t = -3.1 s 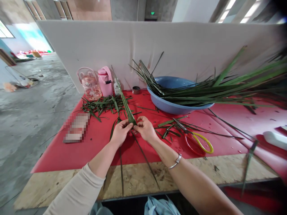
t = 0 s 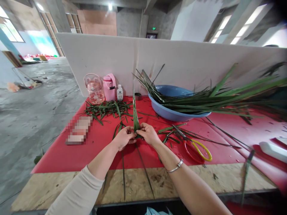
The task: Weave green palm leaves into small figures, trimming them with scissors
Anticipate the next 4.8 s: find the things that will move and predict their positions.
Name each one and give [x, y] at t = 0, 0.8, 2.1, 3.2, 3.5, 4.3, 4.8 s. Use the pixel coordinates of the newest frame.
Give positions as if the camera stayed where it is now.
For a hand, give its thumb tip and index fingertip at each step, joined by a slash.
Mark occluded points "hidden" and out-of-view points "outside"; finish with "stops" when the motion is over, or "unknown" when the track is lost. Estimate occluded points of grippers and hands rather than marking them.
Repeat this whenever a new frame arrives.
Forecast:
left hand: [139, 135]/[135, 130] [137, 130]/[136, 129] [137, 129]/[132, 129] [137, 128]/[134, 130] [137, 129]/[134, 129] [141, 136]/[136, 135] [134, 129]/[127, 129]
right hand: [136, 131]/[138, 130] [137, 131]/[141, 129] [136, 128]/[138, 123] [137, 129]/[138, 128] [137, 127]/[140, 129] [137, 129]/[138, 127] [141, 133]/[135, 123]

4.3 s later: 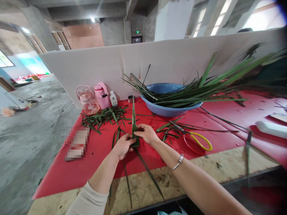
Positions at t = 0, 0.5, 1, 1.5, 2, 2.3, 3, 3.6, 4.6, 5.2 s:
broad green palm leaf: [135, 135] [128, 130] [128, 128] [130, 128] [131, 128] [132, 128] [129, 130] stops
left hand: [139, 139]/[134, 138] [132, 133]/[124, 134] [130, 131]/[126, 133] [131, 132]/[129, 132] [134, 133]/[131, 135] [132, 131]/[130, 136] [132, 131]/[128, 133] [133, 133]/[127, 137] [133, 133]/[131, 133] [132, 133]/[130, 133]

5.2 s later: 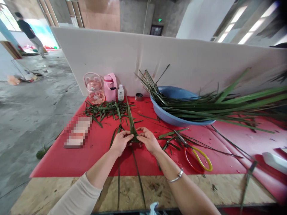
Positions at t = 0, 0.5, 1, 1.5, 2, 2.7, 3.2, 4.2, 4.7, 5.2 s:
right hand: [137, 136]/[137, 131] [137, 135]/[136, 136] [138, 134]/[139, 136] [137, 137]/[137, 135] [138, 135]/[138, 134] [138, 136]/[139, 135] [139, 134]/[141, 134] [136, 136]/[139, 135] [136, 138]/[133, 136] [136, 136]/[136, 135]

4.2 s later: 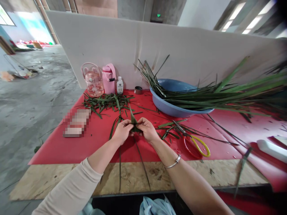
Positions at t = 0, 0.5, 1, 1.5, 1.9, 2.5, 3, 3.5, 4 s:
right hand: [137, 124]/[139, 124] [136, 126]/[133, 125] [137, 124]/[136, 124] [139, 127]/[139, 123] [137, 125]/[136, 121] [138, 127]/[141, 124] [136, 129]/[137, 125] [138, 122]/[142, 124] [136, 123]/[136, 123]

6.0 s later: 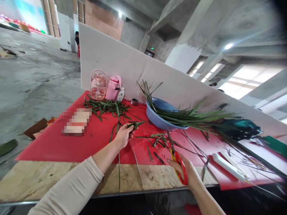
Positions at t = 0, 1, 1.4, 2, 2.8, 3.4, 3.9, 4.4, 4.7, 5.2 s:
broad green palm leaf: [134, 125] [138, 130] [140, 135] [138, 132] [131, 126] [136, 127] [132, 125] [135, 130] [135, 130] [135, 128]
red and yellow scissors: [177, 160] [161, 145] [170, 144] stops
left hand: [135, 125]/[133, 126] [141, 131]/[140, 129] [143, 137]/[145, 135] [140, 132]/[139, 131] [133, 125]/[130, 123] [139, 126]/[136, 124] [134, 123]/[131, 121] [136, 127]/[135, 124] [133, 123]/[133, 126] [137, 129]/[132, 126]
right hand: [167, 158]/[165, 149] [156, 146]/[158, 141] [147, 140]/[145, 131] [141, 132]/[140, 135] [197, 130]/[195, 130] [163, 136]/[159, 133] unknown

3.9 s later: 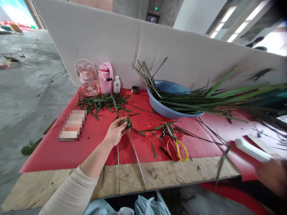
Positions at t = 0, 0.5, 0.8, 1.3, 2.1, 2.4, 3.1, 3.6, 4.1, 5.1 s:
broad green palm leaf: [128, 124] [132, 129] [131, 130] [133, 125] [146, 153] [149, 153] [159, 159] [150, 124] [138, 122] [131, 113]
left hand: [129, 122]/[127, 119] [133, 126]/[132, 122] [128, 122]/[130, 124] [135, 128]/[131, 123] [133, 127]/[134, 127] [123, 124]/[135, 131] [108, 111]/[114, 110] [144, 134]/[146, 136] [140, 120]/[141, 120] [135, 126]/[133, 126]

